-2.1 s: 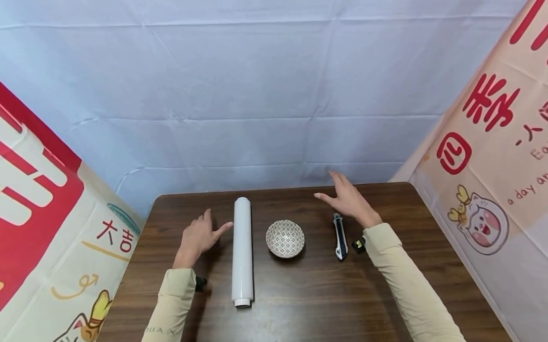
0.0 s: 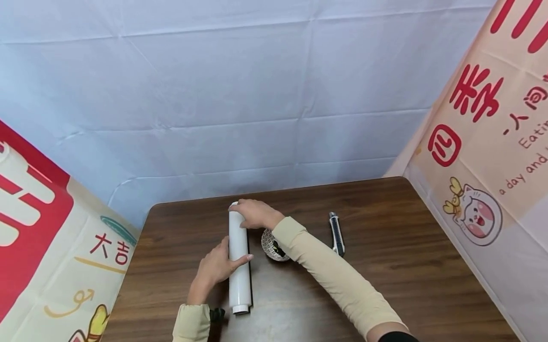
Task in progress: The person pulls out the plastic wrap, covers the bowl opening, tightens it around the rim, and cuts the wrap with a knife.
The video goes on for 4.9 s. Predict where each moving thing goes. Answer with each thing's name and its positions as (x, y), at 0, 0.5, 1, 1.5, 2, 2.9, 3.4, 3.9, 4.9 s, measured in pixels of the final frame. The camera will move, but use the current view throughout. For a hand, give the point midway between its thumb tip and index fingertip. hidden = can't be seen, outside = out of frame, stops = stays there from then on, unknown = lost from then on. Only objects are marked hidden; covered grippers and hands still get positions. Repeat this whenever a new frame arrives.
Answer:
white roll of plastic wrap: (239, 256) (238, 256) (244, 246) (255, 228) (249, 231) (268, 221) (277, 214) stops
left hand: (245, 244) (245, 253) (250, 247) (252, 238) (230, 257) (234, 231) (244, 219) (242, 215) (243, 222)
right hand: (241, 217) (242, 226) (255, 215) (283, 199) (286, 197) (318, 204) (328, 201) (325, 198) (327, 202)

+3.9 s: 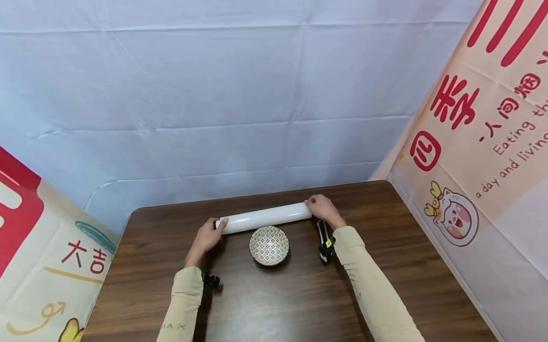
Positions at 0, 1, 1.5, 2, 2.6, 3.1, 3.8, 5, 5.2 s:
left hand: (229, 219) (230, 226) (235, 215) (234, 216) (234, 216) (234, 216) (234, 218) (245, 218) (246, 217)
right hand: (312, 201) (315, 205) (308, 209) (308, 209) (310, 208) (312, 208) (298, 206) (298, 197) (298, 196)

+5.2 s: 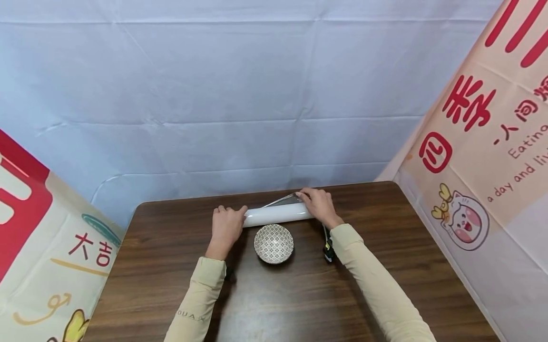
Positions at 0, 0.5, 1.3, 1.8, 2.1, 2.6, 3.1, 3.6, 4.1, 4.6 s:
left hand: (251, 213) (243, 207) (241, 211) (238, 207) (244, 206) (247, 209) (248, 206) (246, 210) (244, 207) (243, 199)

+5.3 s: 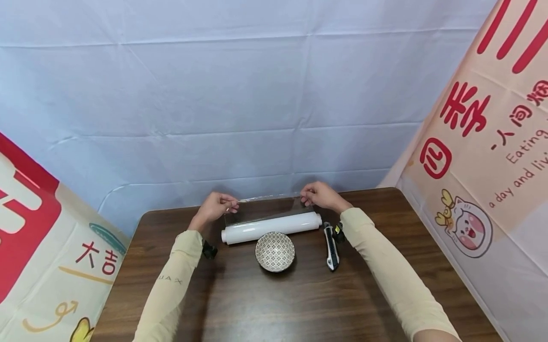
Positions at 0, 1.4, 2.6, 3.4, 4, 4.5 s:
white roll of plastic wrap: (271, 228) (270, 223) (271, 221) (271, 210) (272, 217) (272, 219)
left hand: (243, 203) (238, 182) (239, 161) (233, 133) (229, 122) (225, 117)
right hand: (307, 196) (306, 176) (308, 157) (313, 129) (311, 116) (313, 112)

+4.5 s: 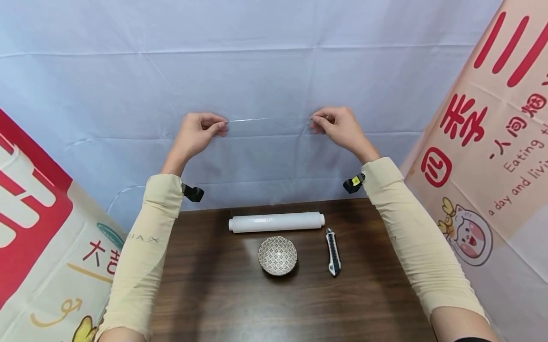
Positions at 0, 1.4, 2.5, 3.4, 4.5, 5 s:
white roll of plastic wrap: (277, 222) (276, 214) stops
left hand: (234, 124) (238, 154) (233, 228) (239, 266) (245, 293) (248, 295)
right hand: (317, 120) (328, 150) (330, 224) (335, 265) (330, 288) (327, 293)

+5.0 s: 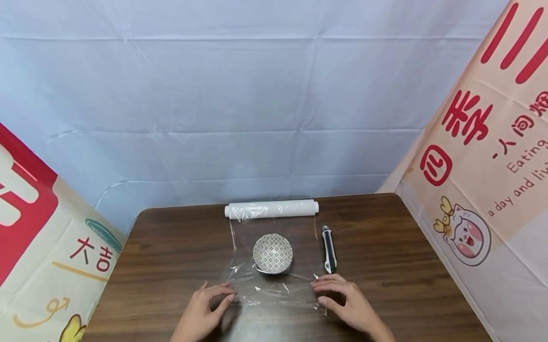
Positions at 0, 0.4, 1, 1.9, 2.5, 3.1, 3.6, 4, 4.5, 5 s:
left hand: (242, 295) (243, 290) (242, 279) (258, 252) (253, 248) (262, 250) (264, 252) stops
right hand: (322, 293) (325, 283) (313, 273) (304, 248) (302, 240) (301, 240) (293, 246) stops

